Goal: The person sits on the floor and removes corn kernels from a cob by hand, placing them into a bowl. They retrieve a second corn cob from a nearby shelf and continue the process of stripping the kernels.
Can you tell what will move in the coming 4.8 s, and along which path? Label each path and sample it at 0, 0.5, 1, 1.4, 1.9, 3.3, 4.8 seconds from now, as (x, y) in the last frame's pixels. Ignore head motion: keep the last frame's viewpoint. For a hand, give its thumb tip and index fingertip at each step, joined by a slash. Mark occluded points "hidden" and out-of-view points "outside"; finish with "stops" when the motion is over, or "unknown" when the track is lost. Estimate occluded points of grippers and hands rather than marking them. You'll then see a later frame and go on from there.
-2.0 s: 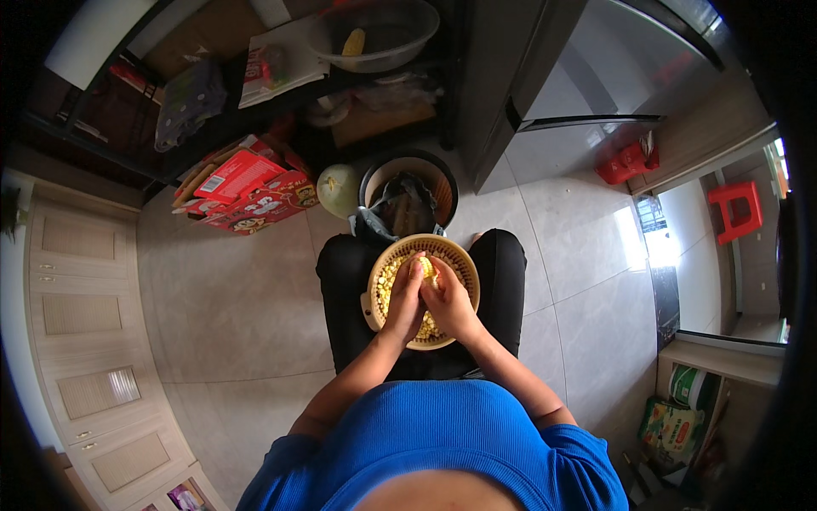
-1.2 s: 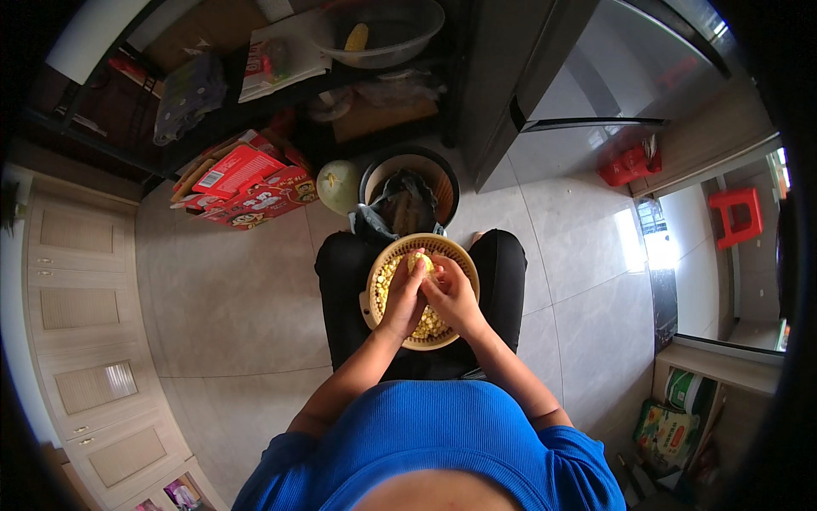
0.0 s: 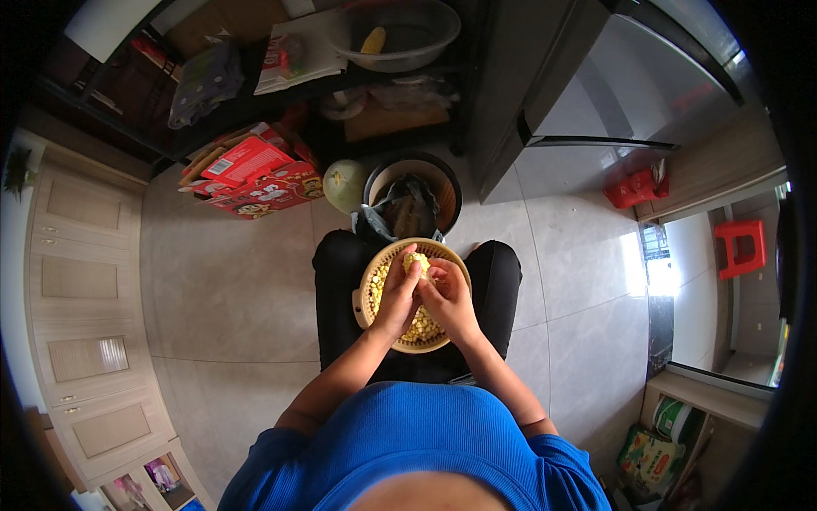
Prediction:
partly shelled corn cob: (417, 270) (422, 272) (424, 271) (424, 268) (426, 268) (424, 272) (413, 303)
left hand: (413, 264)/(413, 245) (413, 265)/(420, 248) (426, 271)/(424, 249) (416, 264)/(420, 245) (418, 265)/(422, 243) (414, 266)/(421, 252) (403, 277)/(405, 275)
right hand: (427, 277)/(427, 262) (431, 267)/(429, 253) (434, 266)/(430, 255) (436, 268)/(430, 255) (443, 265)/(431, 253) (432, 268)/(421, 258) (410, 291)/(417, 278)

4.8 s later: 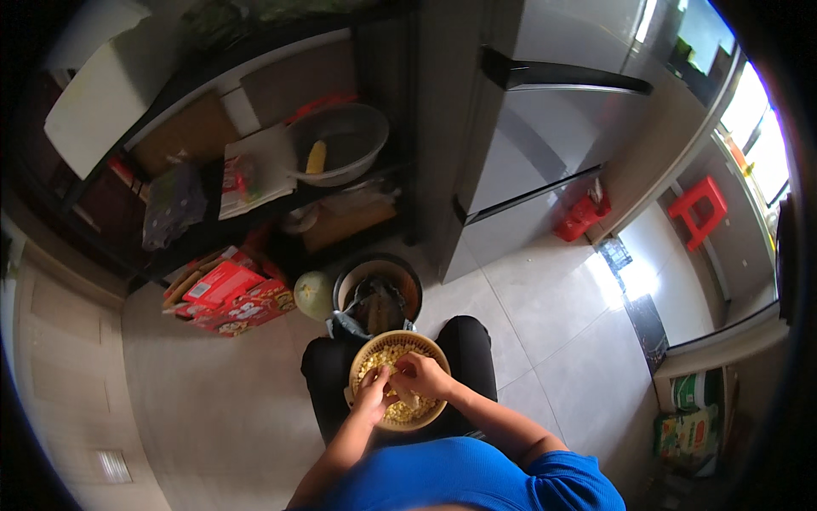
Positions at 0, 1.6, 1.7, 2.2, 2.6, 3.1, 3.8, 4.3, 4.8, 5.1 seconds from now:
partly shelled corn cob: (401, 387) (394, 357) (395, 357) (403, 377) (406, 379) (406, 381) (406, 381) stops
left hand: (386, 367)/(388, 365) (377, 351)/(395, 341) (378, 351)/(395, 340) (392, 359)/(395, 340) (390, 359)/(400, 342) (390, 361)/(403, 345) (387, 368)/(393, 351) (387, 372)/(387, 369) (389, 369)/(395, 369) (388, 367)/(395, 370)
right hand: (395, 377)/(398, 365) (395, 359)/(391, 340) (396, 360)/(391, 340) (407, 354)/(395, 345) (402, 371)/(396, 347) (398, 379)/(398, 351) (406, 374)/(405, 353) (407, 376)/(402, 368) stops

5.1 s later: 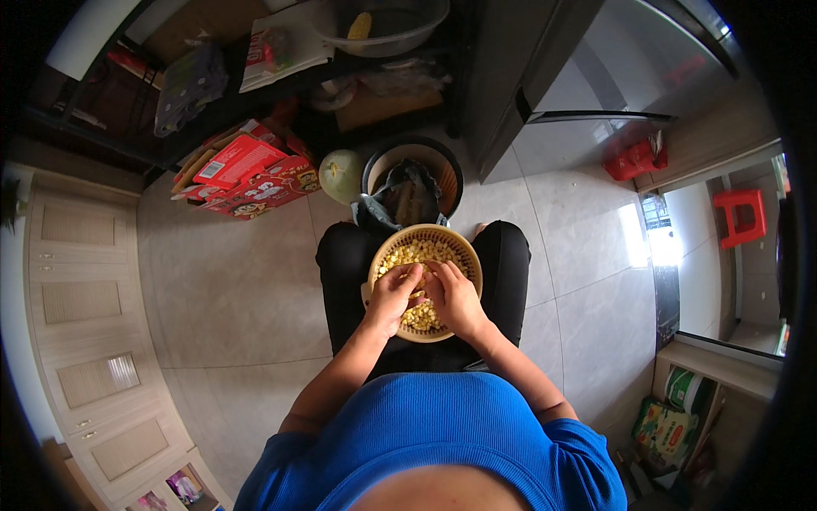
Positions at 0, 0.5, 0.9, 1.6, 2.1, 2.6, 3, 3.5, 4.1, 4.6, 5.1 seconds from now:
left hand: (415, 266)/(421, 270) (406, 263)/(413, 267) (418, 269)/(417, 267) (415, 271)/(416, 265) (414, 264)/(414, 260) (403, 263)/(412, 252) (406, 263)/(411, 251) (402, 251)/(417, 239) (408, 246)/(423, 234) (409, 247)/(420, 235) (404, 246)/(417, 240)
right hand: (430, 279)/(430, 265) (432, 280)/(435, 264) (432, 284)/(434, 275) (426, 283)/(431, 278) (428, 280)/(434, 272) (435, 279)/(440, 263) (423, 271)/(426, 263) (418, 259)/(421, 261) (421, 251)/(426, 246) stops

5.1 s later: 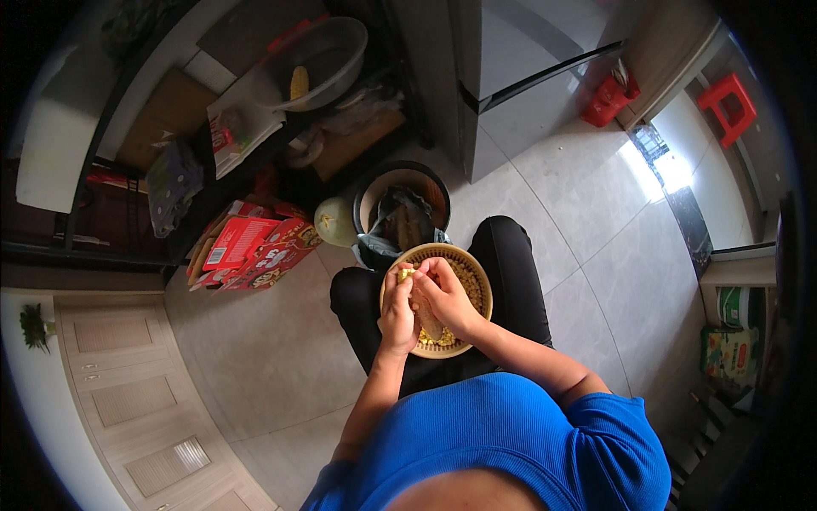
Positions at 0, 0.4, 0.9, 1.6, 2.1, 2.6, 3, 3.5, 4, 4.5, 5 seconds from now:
left hand: (400, 276)/(411, 266) (400, 274)/(415, 266) (398, 280)/(411, 258) (409, 289)/(406, 268) (410, 289)/(407, 265) (405, 282)/(404, 262) (427, 301)/(411, 273) (429, 296)/(418, 274) (422, 294)/(414, 280) (413, 294)/(411, 276) (420, 296)/(413, 275)
right hand: (415, 275)/(419, 274) (416, 273)/(422, 271) (428, 277)/(426, 276) (429, 279)/(426, 276) (426, 280)/(423, 279) (427, 276)/(423, 273) (434, 289)/(434, 287) (430, 282)/(432, 285) (433, 281)/(435, 289) (430, 286)/(427, 287) (433, 279)/(429, 286)

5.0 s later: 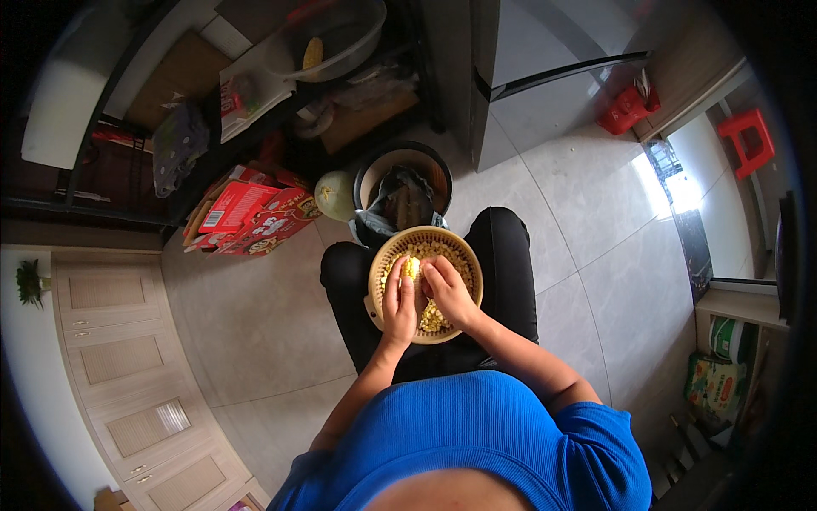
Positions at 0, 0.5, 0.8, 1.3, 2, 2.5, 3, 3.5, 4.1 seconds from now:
left hand: (410, 278)/(405, 256) (422, 285)/(407, 258) (424, 287)/(411, 271) (424, 285)/(410, 267) (424, 287)/(415, 266) (423, 293)/(408, 271) (427, 293)/(411, 268) (426, 295)/(405, 270) (426, 291)/(409, 264)

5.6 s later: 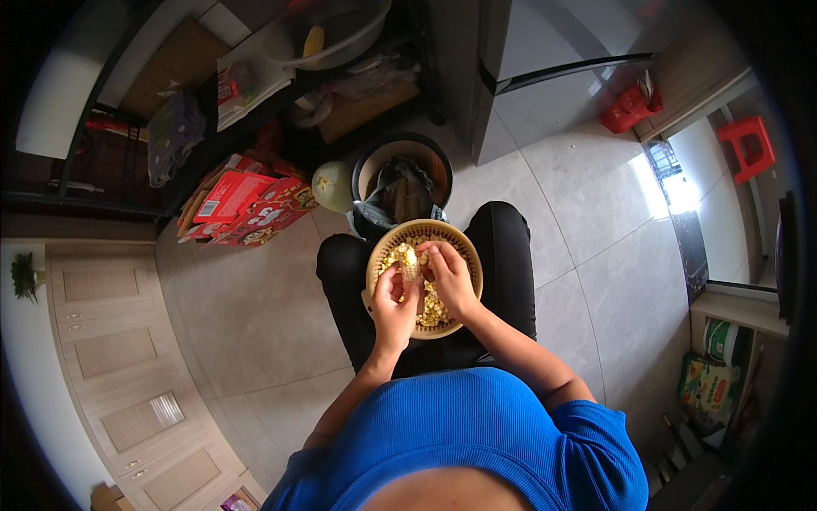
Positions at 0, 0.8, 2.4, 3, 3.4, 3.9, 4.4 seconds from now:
partly shelled corn cob: (410, 270) (410, 275) (401, 277) (401, 201) hidden hidden hidden
left hand: (417, 280)/(404, 262) (418, 284)/(404, 270) (404, 278)/(392, 264) (396, 190)/(381, 187) (386, 200)/(383, 192) (375, 181)/(377, 175) (327, 52)/(307, 43)
right hand: (430, 250)/(420, 250) (419, 259)/(421, 261) (431, 266)/(428, 256) (464, 249)/(459, 242) (421, 301)/(410, 274) (425, 287)/(420, 272) (424, 300)/(420, 294)

